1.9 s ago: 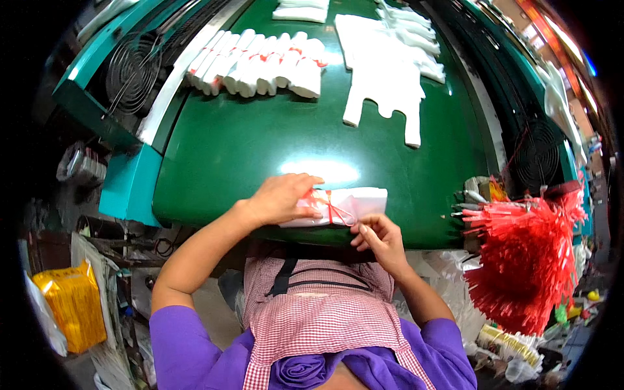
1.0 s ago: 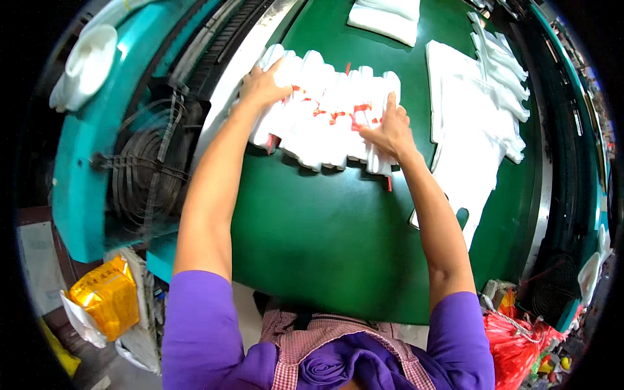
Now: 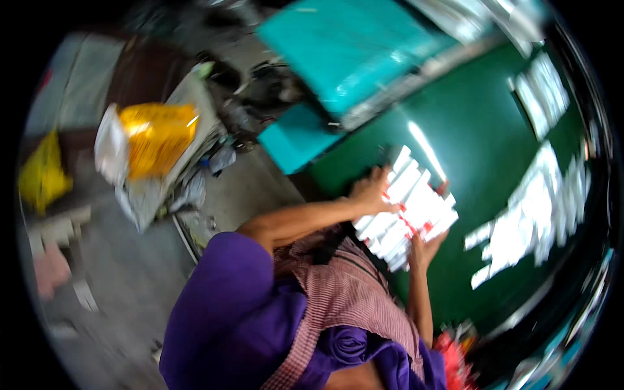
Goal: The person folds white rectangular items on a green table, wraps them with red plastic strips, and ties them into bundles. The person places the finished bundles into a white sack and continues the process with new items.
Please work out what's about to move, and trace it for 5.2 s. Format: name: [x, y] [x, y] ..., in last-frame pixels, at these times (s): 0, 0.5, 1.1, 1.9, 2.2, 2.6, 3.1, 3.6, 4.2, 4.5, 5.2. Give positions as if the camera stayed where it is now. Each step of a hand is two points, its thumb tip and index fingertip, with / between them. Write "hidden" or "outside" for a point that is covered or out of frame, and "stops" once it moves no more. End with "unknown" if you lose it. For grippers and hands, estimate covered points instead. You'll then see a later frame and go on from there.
bunch of tied white bag rolls: [406, 210] [284, 196] [125, 157] [148, 140] [136, 142] [128, 140] [125, 138] [135, 133] [117, 146] [136, 137] [145, 134]
yellow sack with white lining: [148, 141] [148, 141] [148, 141] [148, 141] [148, 141] [145, 126] [138, 134] [145, 128] [109, 147] [137, 138] [127, 141]
left hand: [396, 209]/[384, 166] [278, 229]/[226, 191] [119, 167]/[120, 164] [136, 143]/[128, 148] [132, 150]/[124, 152] [131, 166]/[125, 166] [130, 162]/[122, 160] [138, 167]/[131, 164] [106, 171]/[93, 165] [146, 143]/[141, 118] [149, 155]/[156, 133]
right hand: [416, 231]/[445, 221] [337, 224]/[392, 174] [129, 148]/[122, 112] [150, 122]/[150, 107] [141, 168]/[127, 154] [136, 176]/[125, 172] [136, 154]/[127, 151] [141, 161]/[135, 156] [119, 119]/[115, 114] [162, 128]/[166, 113] [130, 105]/[142, 87]

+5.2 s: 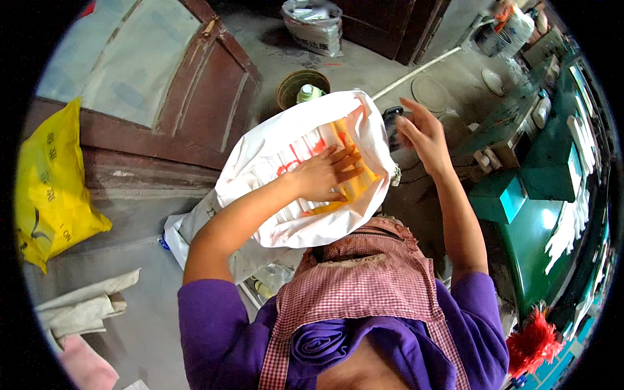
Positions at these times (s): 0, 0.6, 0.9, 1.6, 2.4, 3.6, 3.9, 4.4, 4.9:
bunch of tied white bag rolls: [307, 164] [280, 164] [284, 173] hidden hidden hidden hidden hidden hidden
yellow sack with white lining: [304, 171] [288, 165] [292, 172] [308, 161] [364, 179] stops
loose pile of white plastic bags: hidden [580, 216] [580, 216] [580, 216] [580, 216] [580, 216] [570, 220] [549, 257] [540, 241]
left hand: [344, 199]/[360, 169] [225, 192]/[230, 180] [201, 227]/[193, 202] [341, 229]/[338, 212] [516, 241]/[526, 235] [518, 196]/[525, 183] [522, 195]/[524, 183] [522, 193]/[527, 182] [537, 222]/[535, 218]
right hand: [397, 121]/[400, 102] [304, 120]/[304, 113] [338, 94]/[339, 82] [495, 199]/[499, 188] [521, 270]/[531, 272] [575, 199]/[580, 198] [571, 208]/[573, 210] [554, 251]/[552, 261] [538, 249]/[531, 252]

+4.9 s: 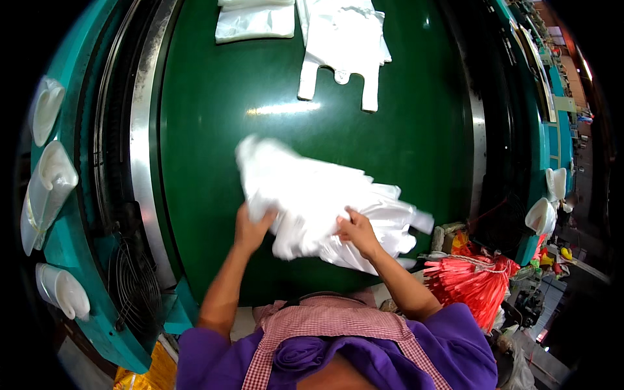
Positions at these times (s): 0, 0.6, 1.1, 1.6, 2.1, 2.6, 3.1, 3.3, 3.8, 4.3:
loose pile of white plastic bags: [327, 207] [342, 140] [341, 161] stops
stack of white plastic bags: hidden hidden [337, 243] [336, 276] [338, 278] [340, 274] [345, 287] [335, 290] [345, 287] [347, 288]
left hand: [275, 213]/[271, 202] [291, 205]/[288, 187] [295, 270]/[292, 258] [288, 288]/[299, 284] [314, 286]/[324, 281] [320, 260]/[324, 255] [311, 278]/[319, 275] [304, 284]/[309, 277] [311, 284]/[323, 274] [324, 277]/[326, 263]
right hand: [337, 219]/[341, 212] [344, 207]/[350, 183] [332, 244]/[333, 240] [357, 277]/[350, 272] [329, 273]/[326, 265] [328, 266]/[331, 249] [360, 256]/[348, 238] [343, 277]/[333, 277] [340, 294]/[345, 271] [388, 261]/[385, 259]

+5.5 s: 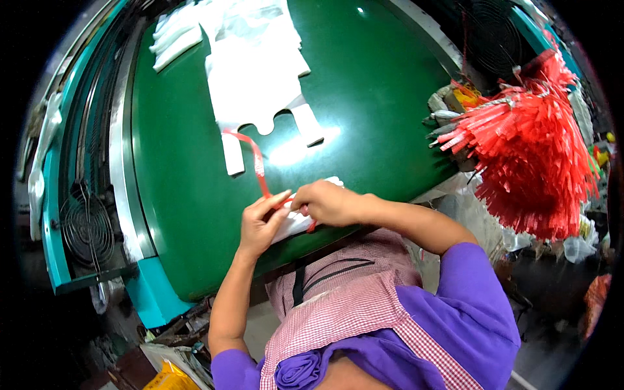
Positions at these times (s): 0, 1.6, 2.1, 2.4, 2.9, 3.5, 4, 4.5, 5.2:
stack of white plastic bags: [302, 210] [226, 207] [150, 182] stops
stack of white plastic bags: hidden [254, 104] [262, 160] [282, 176] [284, 163] [276, 161] [288, 161] [291, 208] [294, 211]
red plastic strip: [265, 185] [226, 198] [149, 181] stops
left hand: [287, 212]/[286, 192] [221, 221]/[201, 207] [263, 257]/[259, 225] [269, 261]/[274, 248] [265, 214]/[266, 200] [262, 205]/[262, 202] [264, 201]/[264, 186] [266, 233]/[272, 218] [253, 218]/[253, 213]
right hand: [304, 211]/[296, 207] [235, 222]/[226, 201] [295, 217]/[285, 192] [363, 222]/[334, 206] [286, 209]/[286, 204] [274, 210]/[272, 189] [292, 244]/[281, 215] [314, 217]/[290, 216] [308, 205]/[314, 194]

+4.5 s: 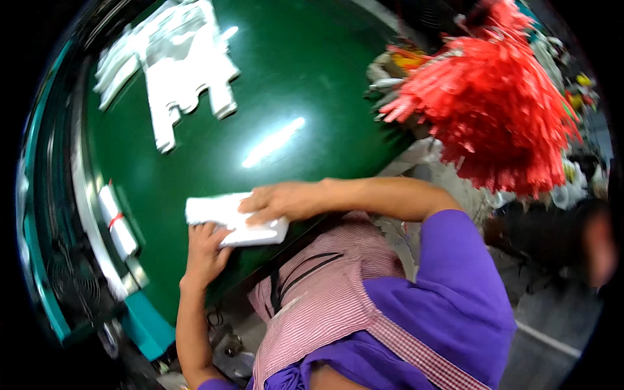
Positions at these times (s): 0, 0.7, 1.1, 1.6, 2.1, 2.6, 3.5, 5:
stack of white plastic bags: [237, 219] [241, 221] [247, 225] [216, 258] [239, 234] [245, 233] [128, 215] [117, 223]
stack of white plastic bags: hidden hidden hidden hidden hidden hidden [180, 83] [213, 177]
red plastic strip: hidden hidden hidden [271, 192] [217, 207] [223, 218] [129, 220] [117, 222]
left hand: [228, 247]/[230, 230] [213, 234]/[212, 229] [245, 232]/[235, 217] [214, 270]/[220, 251] [241, 223]/[233, 203] [236, 224]/[234, 226] [142, 231]/[118, 217] [242, 226]/[244, 210]
right hand: [270, 220]/[245, 225] [258, 210]/[264, 198] [384, 122]/[372, 121] [282, 268]/[282, 262] [246, 217]/[242, 221] [243, 212]/[243, 221] [183, 115]/[174, 92] [246, 190]/[227, 174]

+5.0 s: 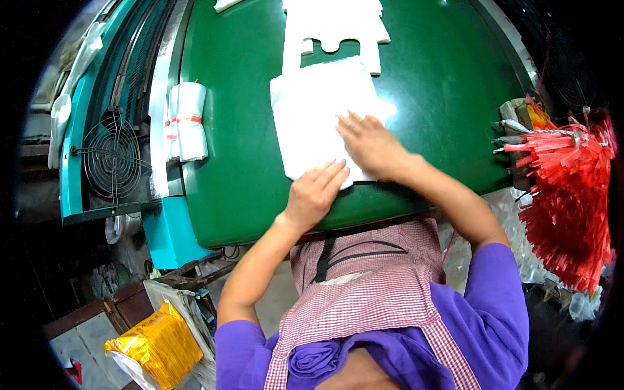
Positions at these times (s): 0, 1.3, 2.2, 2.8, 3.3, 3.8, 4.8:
stack of white plastic bags: [327, 122] [342, 161] [353, 186] [325, 204] [325, 202] [309, 170] [336, 162]
red plastic strip: hidden hidden hidden [420, 152] [420, 158] [289, 150] [318, 203]
left hand: [335, 182]/[347, 168] [327, 173]/[337, 163] [345, 193]/[342, 170] [311, 211]/[319, 194] [322, 215]/[334, 183] [303, 176]/[307, 161] [330, 180]/[327, 178]
right hand: [351, 150]/[340, 126] [378, 170]/[355, 166] [483, 140]/[471, 136] [355, 215]/[352, 219] [430, 155]/[437, 148] [350, 205]/[353, 201] [325, 168]/[319, 163]

